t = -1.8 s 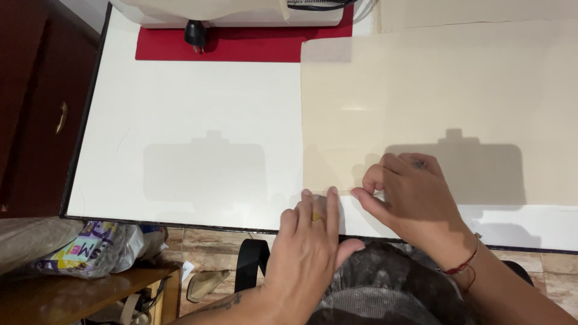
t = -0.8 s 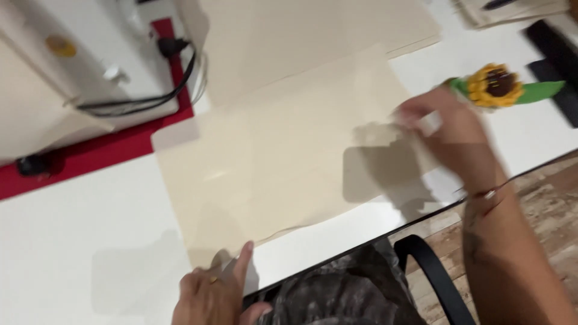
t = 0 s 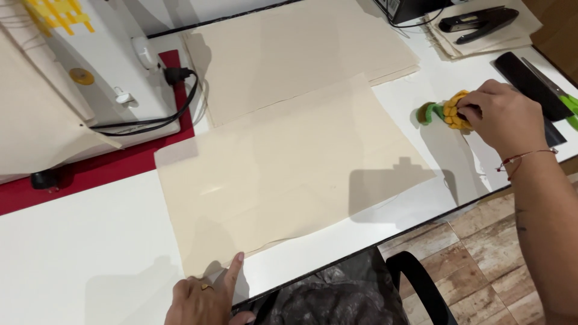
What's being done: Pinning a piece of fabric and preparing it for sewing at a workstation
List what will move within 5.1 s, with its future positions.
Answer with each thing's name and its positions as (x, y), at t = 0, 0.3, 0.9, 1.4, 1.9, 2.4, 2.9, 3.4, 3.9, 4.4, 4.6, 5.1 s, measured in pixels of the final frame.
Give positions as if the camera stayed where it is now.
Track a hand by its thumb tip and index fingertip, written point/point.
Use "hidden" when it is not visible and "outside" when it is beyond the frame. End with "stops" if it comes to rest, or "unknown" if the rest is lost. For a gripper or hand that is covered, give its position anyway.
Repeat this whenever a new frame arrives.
sunflower pincushion: (461, 112) (460, 115) (451, 116) (451, 119) (459, 114) (459, 114) (459, 114) (454, 108) (456, 112) (461, 108) stops
black-headed pin: hidden hidden hidden hidden hidden (312, 159) (297, 161) stops
red-headed pin: hidden hidden hidden hidden hidden (311, 156) (296, 159) stops
right hand: (466, 102)/(465, 104) (475, 116)/(474, 101) (474, 109)/(466, 100) (471, 118)/(458, 107) (469, 90)/(469, 95) (312, 152)/(309, 150) (369, 110)/(364, 105) (466, 104)/(467, 96) (467, 100)/(467, 99) (484, 98)/(483, 97) (484, 98)/(481, 98) (476, 102)/(479, 97)

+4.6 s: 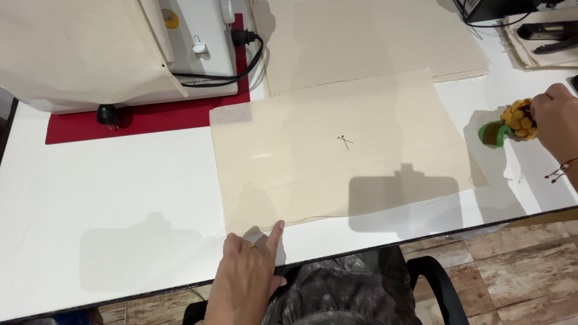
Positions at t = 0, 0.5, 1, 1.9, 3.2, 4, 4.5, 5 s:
blue-headed pin: hidden hidden hidden (298, 187) (261, 227) (255, 231) stops
left hand: (284, 285)/(282, 224) (284, 285)/(281, 224) (284, 286)/(282, 224) (277, 278)/(283, 223) (272, 277)/(251, 229) (278, 274)/(245, 232) (282, 274)/(249, 234) (287, 271)/(261, 234)
right hand: (545, 116)/(542, 115) (535, 118)/(541, 114) (536, 114)/(540, 108) (329, 182)/(317, 188) (280, 229)/(281, 232) (289, 223)/(273, 228) (277, 224)/(270, 228) (280, 223)/(270, 228)

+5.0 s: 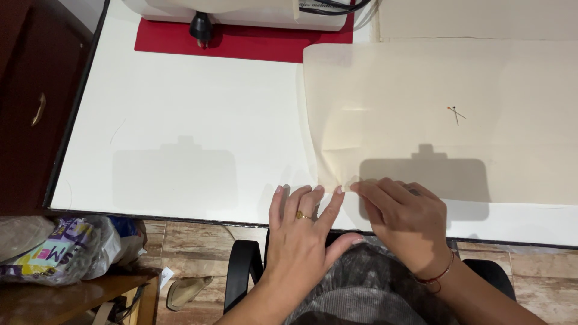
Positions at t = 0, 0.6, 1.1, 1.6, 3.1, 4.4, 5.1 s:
left hand: (363, 237)/(341, 191) (337, 227)/(315, 190) (337, 230)/(321, 192) (382, 232)/(366, 198) (400, 242)/(383, 191) (420, 245)/(404, 188) (429, 244)/(404, 192)
right hand: (367, 185)/(355, 187) (361, 200)/(355, 197) (386, 209)/(382, 192) (386, 196)/(388, 194) (405, 187)/(407, 192) (418, 188)/(420, 196) (418, 186)/(425, 195)

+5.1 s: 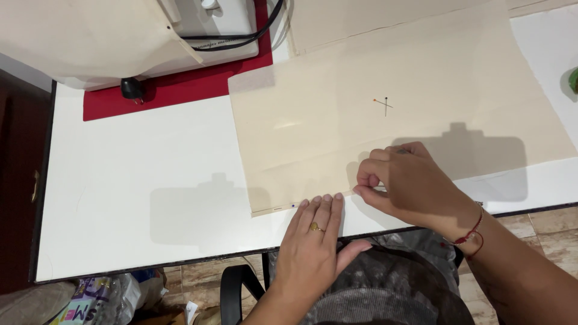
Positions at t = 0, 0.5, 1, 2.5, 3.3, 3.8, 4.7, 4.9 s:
left hand: (372, 243)/(339, 198) (377, 241)/(353, 193) (385, 243)/(354, 192) (400, 235)/(377, 187) (420, 232)/(392, 183) (419, 234)/(393, 182) (429, 238)/(399, 178) (430, 239)/(397, 178)
right hand: (358, 187)/(369, 193) (368, 195)/(375, 190) (373, 185)/(383, 191) (400, 182)/(403, 181) (415, 177)/(416, 176) (412, 177)/(415, 178) (420, 175)/(427, 172) (420, 172)/(425, 172)

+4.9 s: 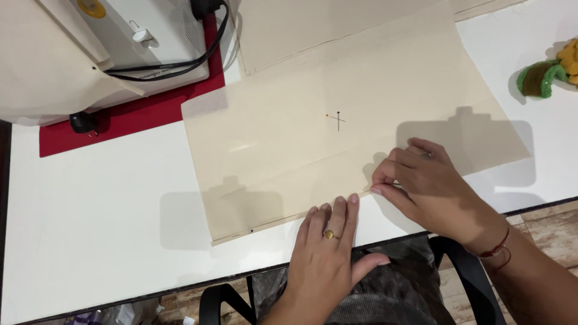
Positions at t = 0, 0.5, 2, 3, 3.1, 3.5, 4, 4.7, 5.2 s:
black-headed pin: (339, 121) (339, 121) (339, 121) (339, 121) (339, 121) (339, 121) (344, 127) (362, 197) (361, 194)
left hand: (389, 257)/(353, 196) (392, 249)/(355, 195) (401, 249)/(366, 193) (418, 264)/(375, 188) (417, 265)/(376, 188) (405, 264)/(367, 191) (396, 263)/(361, 194) (395, 260)/(355, 197) (374, 258)/(336, 204)
right hand: (377, 187)/(382, 187) (375, 186)/(383, 189) (382, 181)/(396, 183) (390, 186)/(399, 189) (391, 188)/(402, 190) (339, 118)/(332, 117) (358, 123)/(358, 128) (375, 200)/(368, 202) (376, 202)/(366, 198)

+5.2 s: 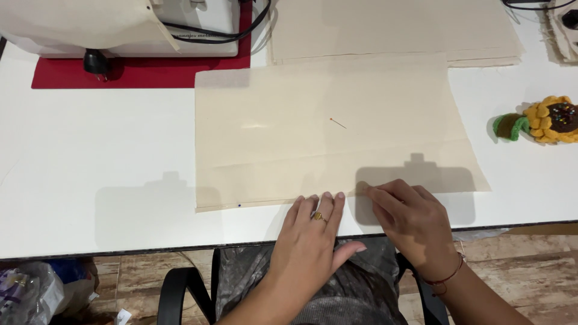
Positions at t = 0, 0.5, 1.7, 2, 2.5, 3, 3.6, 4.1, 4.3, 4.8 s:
cream fabric piece: (331, 127) (331, 127) (337, 130) (330, 128) (331, 130) (303, 134) (293, 132) (293, 131) (296, 129) (304, 129)
black-headed pin: (364, 187) (357, 191) (350, 193) (347, 195) (310, 202) (310, 202) (310, 202) hidden hidden hidden
left hand: (365, 247)/(339, 194) (362, 245)/(341, 194) (364, 241)/(347, 196) (344, 236)/(329, 198) (329, 231)/(314, 197) (228, 210)/(215, 173) (326, 236)/(319, 211) (328, 216)/(342, 205) (330, 215)/(349, 202) (364, 217)/(364, 198)
right hand: (374, 198)/(368, 192) (376, 196)/(362, 193) (366, 191)/(358, 191) (366, 201)/(361, 192) (365, 212)/(357, 201) (378, 219)/(379, 196) (336, 204)/(339, 199) (374, 207)/(378, 198) (380, 203)/(380, 196) (379, 196)/(386, 193)

